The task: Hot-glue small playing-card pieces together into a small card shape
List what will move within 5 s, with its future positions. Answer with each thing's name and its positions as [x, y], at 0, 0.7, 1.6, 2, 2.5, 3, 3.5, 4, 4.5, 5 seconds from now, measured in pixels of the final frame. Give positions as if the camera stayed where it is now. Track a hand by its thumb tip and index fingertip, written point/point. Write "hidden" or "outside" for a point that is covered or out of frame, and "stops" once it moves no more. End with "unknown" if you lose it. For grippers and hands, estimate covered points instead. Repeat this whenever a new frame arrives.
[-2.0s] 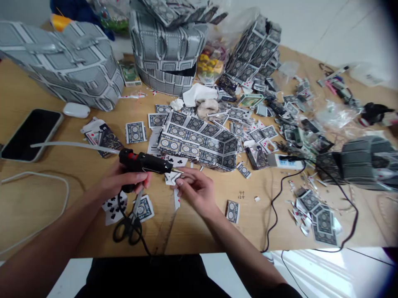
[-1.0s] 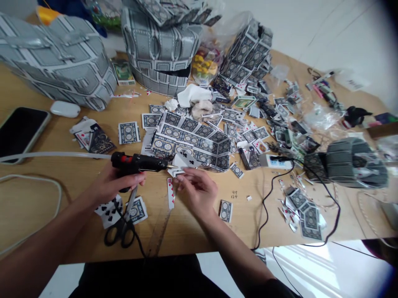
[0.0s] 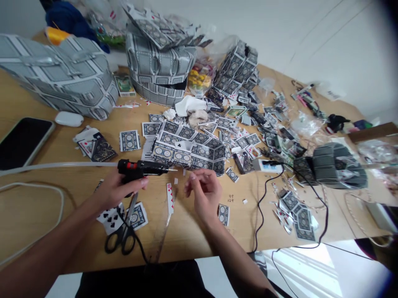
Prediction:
black hot glue gun: [139, 169] [139, 166] [137, 166] [135, 168] [134, 162] [131, 165] [142, 170] [146, 169] [139, 167] [131, 168]
folded clubs playing-card piece: [194, 154] [196, 147] [198, 178] [186, 176] [192, 172] [183, 176] [173, 183] [172, 184] [173, 184] [184, 176]
left hand: [149, 180]/[144, 186] [148, 177]/[146, 181] [146, 181]/[146, 184] [146, 181]/[146, 183] [140, 176]/[143, 179] [150, 180]/[145, 180] [157, 182]/[153, 182] [159, 181]/[154, 182] [154, 176]/[149, 184] [140, 177]/[138, 183]
right hand: [194, 173]/[195, 175] [196, 150]/[187, 143] [195, 182]/[199, 182] [180, 182]/[180, 185] [186, 181]/[207, 183] [180, 178]/[185, 172] [166, 185]/[169, 185] [163, 190]/[165, 187] [165, 189]/[167, 185] [180, 180]/[179, 178]

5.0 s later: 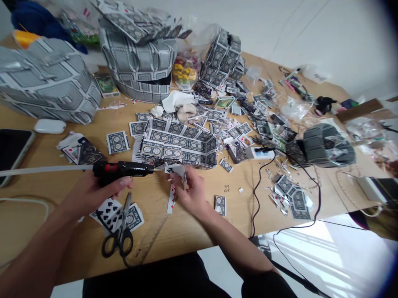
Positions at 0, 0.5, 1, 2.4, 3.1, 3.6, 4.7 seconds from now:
folded clubs playing-card piece: [176, 172] [173, 174] [174, 175] [175, 179] [174, 179] [174, 182] [170, 174]
left hand: [129, 179]/[128, 185] [133, 180]/[125, 188] [134, 179]/[123, 190] [135, 177]/[118, 191] [133, 179]/[116, 193] [132, 178]/[115, 193] [141, 179]/[130, 180]
right hand: [171, 177]/[170, 175] [172, 180]/[169, 173] [173, 182]/[169, 173] [175, 183]/[168, 173] [174, 184]/[166, 173] [173, 184]/[166, 173] [164, 178]/[163, 182]

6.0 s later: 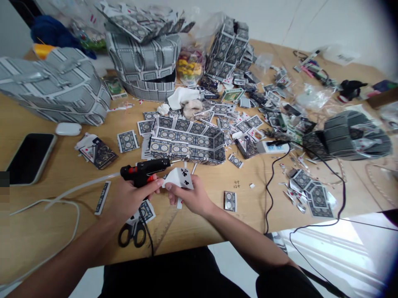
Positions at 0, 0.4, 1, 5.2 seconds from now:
folded clubs playing-card piece: [178, 179] [179, 177] [179, 177] [193, 174]
right hand: [163, 184]/[170, 193] [163, 185]/[171, 192] [164, 183]/[171, 193] [191, 170]/[190, 168]

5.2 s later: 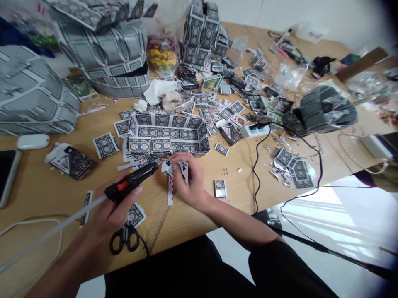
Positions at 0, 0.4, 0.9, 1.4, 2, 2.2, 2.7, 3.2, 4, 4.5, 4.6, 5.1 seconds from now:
black hot glue gun: hidden [134, 183] [59, 199] [60, 214] [60, 206] stops
folded clubs playing-card piece: [176, 170] [175, 168] [175, 171] [172, 176] [166, 182] [164, 187] [160, 200] [160, 201] [144, 194] [144, 191] [144, 191] [141, 195]
right hand: [174, 166]/[172, 164] [174, 165]/[171, 163] [169, 165]/[170, 163] [164, 169]/[167, 171] [158, 177]/[155, 174] [154, 183]/[152, 180] [144, 203]/[142, 197] [143, 206]/[139, 201] [141, 211]/[159, 208] [141, 207]/[160, 205] [141, 208]/[159, 205] [142, 211]/[160, 206]

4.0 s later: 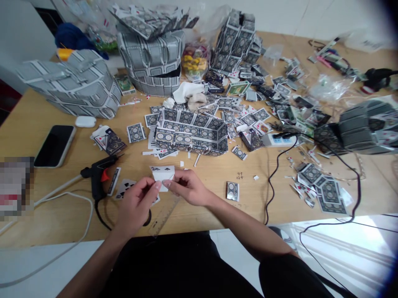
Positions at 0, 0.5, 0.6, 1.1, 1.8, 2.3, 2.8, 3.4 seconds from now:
folded clubs playing-card piece: [163, 176] [163, 174] [163, 174] [161, 177] [161, 180] [160, 179] [159, 182] [158, 185]
left hand: [159, 184]/[157, 194] [160, 185]/[158, 194] [161, 186]/[158, 193] [162, 188]/[158, 195] [162, 189]/[159, 195] [161, 188]/[159, 197] [158, 186]/[152, 197] [154, 185]/[147, 198]
right hand: [162, 187]/[174, 191] [162, 184]/[175, 189] [161, 185]/[175, 189] [161, 188]/[175, 190] [160, 190]/[173, 192] [161, 188]/[171, 194] [160, 193]/[171, 196] [161, 192]/[166, 201]

